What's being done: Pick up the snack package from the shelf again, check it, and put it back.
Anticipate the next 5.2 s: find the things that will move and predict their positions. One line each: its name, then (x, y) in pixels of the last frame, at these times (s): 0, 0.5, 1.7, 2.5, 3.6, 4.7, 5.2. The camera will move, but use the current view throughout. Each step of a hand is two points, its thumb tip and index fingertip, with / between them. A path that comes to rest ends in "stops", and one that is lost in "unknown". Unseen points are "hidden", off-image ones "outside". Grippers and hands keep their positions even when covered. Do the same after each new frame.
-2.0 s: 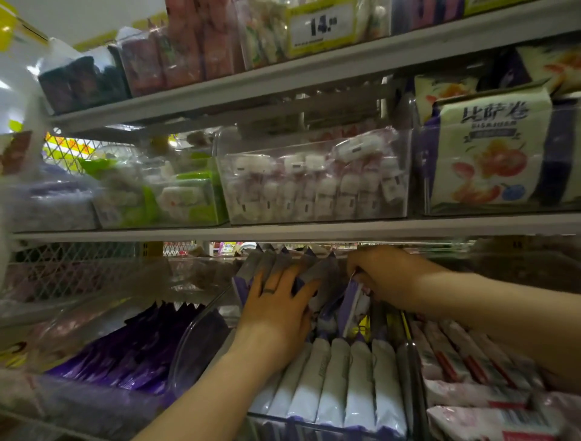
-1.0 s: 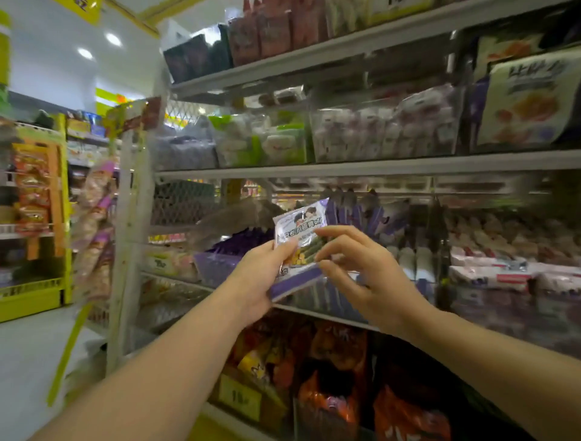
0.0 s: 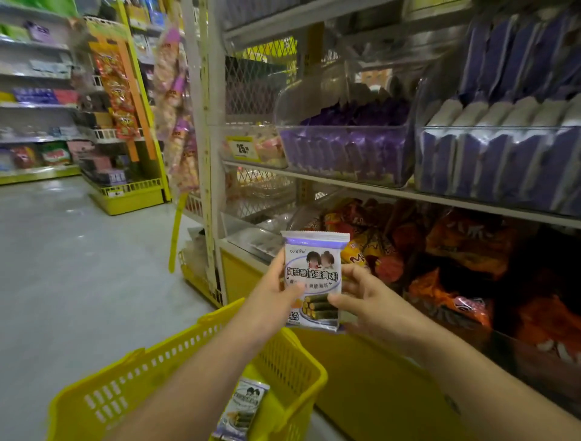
white and purple seaweed roll snack packet: (313, 281) (299, 290) (311, 278) (312, 266) outside outside outside
left hand: (305, 282)/(301, 240) (319, 277)/(314, 262) (316, 309)/(299, 245) (297, 263)/(298, 238) outside outside outside
right hand: (325, 295)/(324, 274) (317, 311)/(307, 267) (320, 307)/(320, 261) (325, 297)/(319, 251) outside outside outside

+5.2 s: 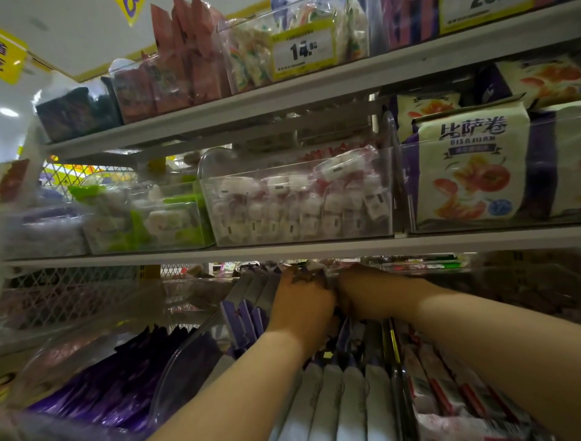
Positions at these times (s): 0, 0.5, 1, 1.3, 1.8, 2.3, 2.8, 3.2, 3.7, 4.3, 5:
white and purple seaweed roll snack packet: (318, 289) (319, 309) (315, 304) (309, 305) (309, 303) (310, 299) (308, 299) (318, 298) (323, 293) hidden hidden
white and purple seaweed roll snack packet: hidden hidden hidden hidden hidden hidden hidden (352, 322) (357, 306) (387, 291) (377, 300)
left hand: (334, 306)/(332, 292) (317, 336)/(330, 286) (313, 332)/(321, 326) (307, 336)/(316, 297) (314, 329)/(319, 289) (311, 321)/(320, 280) (310, 324)/(317, 282) (323, 321)/(333, 282) (326, 313)/(333, 277) (365, 321)/(367, 287) (348, 322)/(349, 324)
right hand: (344, 301)/(343, 305) (338, 336)/(330, 318) (342, 336)/(329, 314) (346, 344)/(334, 318) (374, 357)/(363, 352) (351, 349)/(347, 348) (351, 335)/(356, 338) (353, 292)/(339, 281) (369, 299)/(370, 295) (399, 287)/(396, 278) (389, 293)/(385, 284)

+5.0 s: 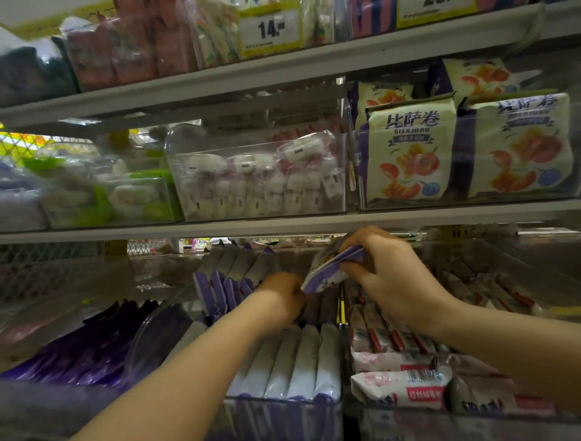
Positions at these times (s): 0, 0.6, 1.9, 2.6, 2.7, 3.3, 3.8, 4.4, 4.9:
white and purple seaweed roll snack packet: (330, 266) (118, 427) outside outside outside outside outside outside outside
left hand: (309, 289)/(310, 291) (125, 414)/(149, 364) outside outside outside outside outside outside outside
right hand: (340, 261)/(338, 253) outside/(157, 354) outside outside outside outside outside outside outside

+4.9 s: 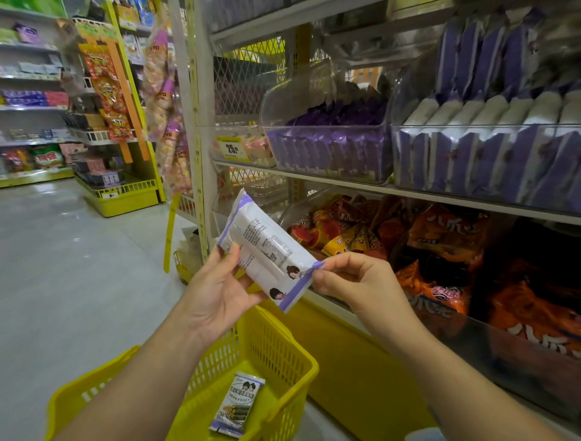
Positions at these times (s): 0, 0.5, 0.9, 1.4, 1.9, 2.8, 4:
white and purple seaweed roll snack packet: (268, 251) (285, 253) (285, 254) (289, 254) (281, 264) (289, 238) outside
left hand: (243, 247)/(247, 224) (259, 238)/(253, 227) (261, 226)/(251, 222) (274, 256)/(274, 239) (283, 284)/(280, 250) (296, 249)/(284, 221) outside
right hand: (310, 274)/(314, 275) (331, 264)/(327, 275) (322, 273)/(313, 279) (309, 269)/(296, 246) (294, 292)/(283, 254) (313, 269)/(299, 235) outside

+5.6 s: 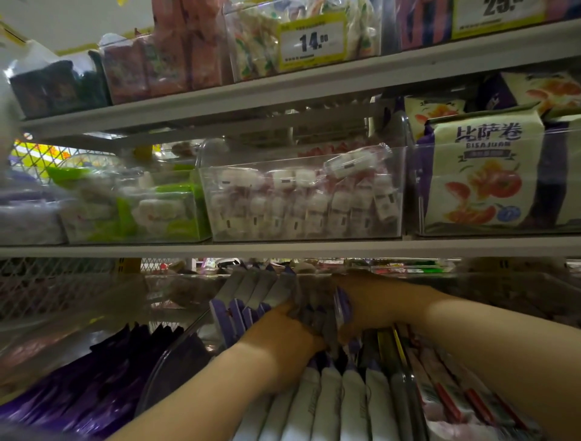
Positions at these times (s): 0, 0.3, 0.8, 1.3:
white and purple seaweed roll snack packet: (343, 314) (341, 330) hidden hidden
left hand: (309, 339)/(336, 327) (309, 339)/(331, 327) (351, 333)/(367, 328) (349, 348)/(346, 342)
right hand: (332, 339)/(305, 278) (333, 340)/(337, 324) (360, 299)/(332, 292) (369, 304)/(368, 315)

